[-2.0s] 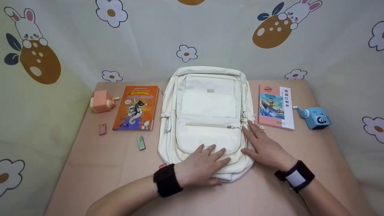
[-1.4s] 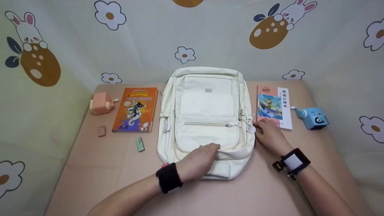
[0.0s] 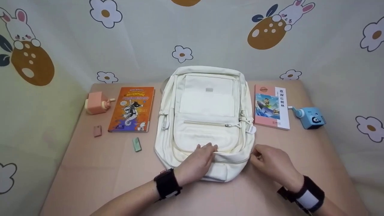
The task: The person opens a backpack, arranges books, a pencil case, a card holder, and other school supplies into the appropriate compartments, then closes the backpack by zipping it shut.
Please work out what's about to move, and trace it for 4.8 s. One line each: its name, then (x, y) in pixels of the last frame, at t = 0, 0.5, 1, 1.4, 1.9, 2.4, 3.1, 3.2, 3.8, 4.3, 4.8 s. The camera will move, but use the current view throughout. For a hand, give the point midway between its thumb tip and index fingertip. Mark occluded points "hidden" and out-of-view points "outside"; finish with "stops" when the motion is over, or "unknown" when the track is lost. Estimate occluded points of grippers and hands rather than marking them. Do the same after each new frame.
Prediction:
left hand: (214, 152) (202, 162) (197, 154) (195, 154) (197, 154) (199, 170) (195, 170) (193, 169) (155, 159) (162, 164) (161, 162)
right hand: (249, 160) (238, 166) (239, 167) (217, 167) (209, 159) (215, 158) (209, 158) (211, 158) (212, 160) (187, 162) (182, 163)

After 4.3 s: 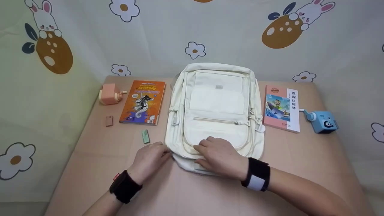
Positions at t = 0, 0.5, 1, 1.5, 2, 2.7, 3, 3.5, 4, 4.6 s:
left hand: (168, 157) (168, 155) (161, 147) (160, 127) (164, 113) (181, 143) (181, 140) (178, 133) (183, 132) (188, 123)
right hand: (193, 157) (187, 158) (190, 153) (191, 152) (190, 154) (191, 154) (196, 155) (240, 148) (245, 131) (244, 117)

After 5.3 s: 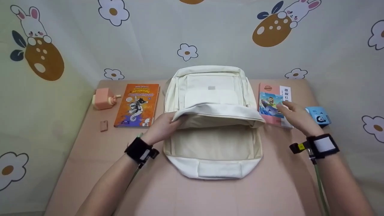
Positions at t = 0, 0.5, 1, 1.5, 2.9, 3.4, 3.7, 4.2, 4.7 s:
pink and white book: (275, 104) (275, 104) (274, 104) (272, 103) (271, 99) (284, 90) (290, 88) (261, 117) (221, 166)
right hand: (278, 105) (275, 118) (275, 114) (275, 114) (281, 101) (297, 95) (305, 96) (281, 118) (236, 154)

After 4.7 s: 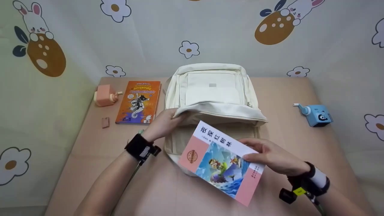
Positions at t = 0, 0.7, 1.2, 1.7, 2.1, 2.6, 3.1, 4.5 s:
pink and white book: (222, 163) (222, 158) (223, 147) (223, 132) (218, 128) (215, 126) stops
right hand: (237, 151) (233, 152) (236, 142) (234, 123) (224, 118) (222, 117) (230, 119) (247, 116)

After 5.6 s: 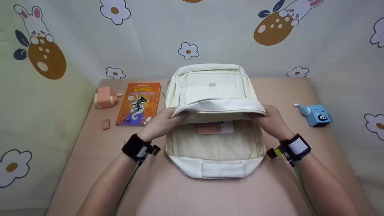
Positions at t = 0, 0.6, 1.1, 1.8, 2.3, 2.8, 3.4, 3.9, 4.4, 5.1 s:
white backpack: (214, 116) (214, 116) (214, 117) (214, 117) (213, 117) (214, 117) (213, 117) (214, 117) (239, 116) (212, 114)
orange and purple book: (139, 104) (139, 104) (139, 104) (139, 104) (140, 104) (140, 102) (142, 96) (155, 88) (193, 108) (224, 167)
left hand: (190, 113) (183, 118) (142, 103) (135, 116) (129, 113) (124, 108) (125, 101) (132, 95) (162, 109) (199, 157)
right hand: (241, 112) (241, 109) (240, 109) (240, 109) (240, 110) (239, 111) (241, 111) (240, 110) (239, 109) (239, 103)

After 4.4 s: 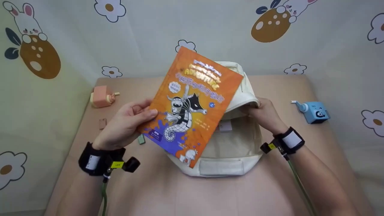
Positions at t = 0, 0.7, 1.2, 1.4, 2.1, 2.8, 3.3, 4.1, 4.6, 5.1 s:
white backpack: (238, 114) (210, 112) (210, 112) (210, 112) (211, 112) (211, 114) (211, 113) (211, 116) stops
orange and purple book: (191, 107) (222, 166) (209, 137) (206, 133) (209, 131) (212, 127) (211, 125) (210, 126) (210, 126) hidden
left hand: (159, 108) (197, 155) (189, 137) (189, 132) (187, 140) (192, 128) (189, 126) (165, 126) (181, 120) (181, 126)
right hand: (237, 107) (238, 101) (237, 101) (237, 102) (236, 102) (237, 104) (238, 105) (238, 107) (239, 109) (240, 129)

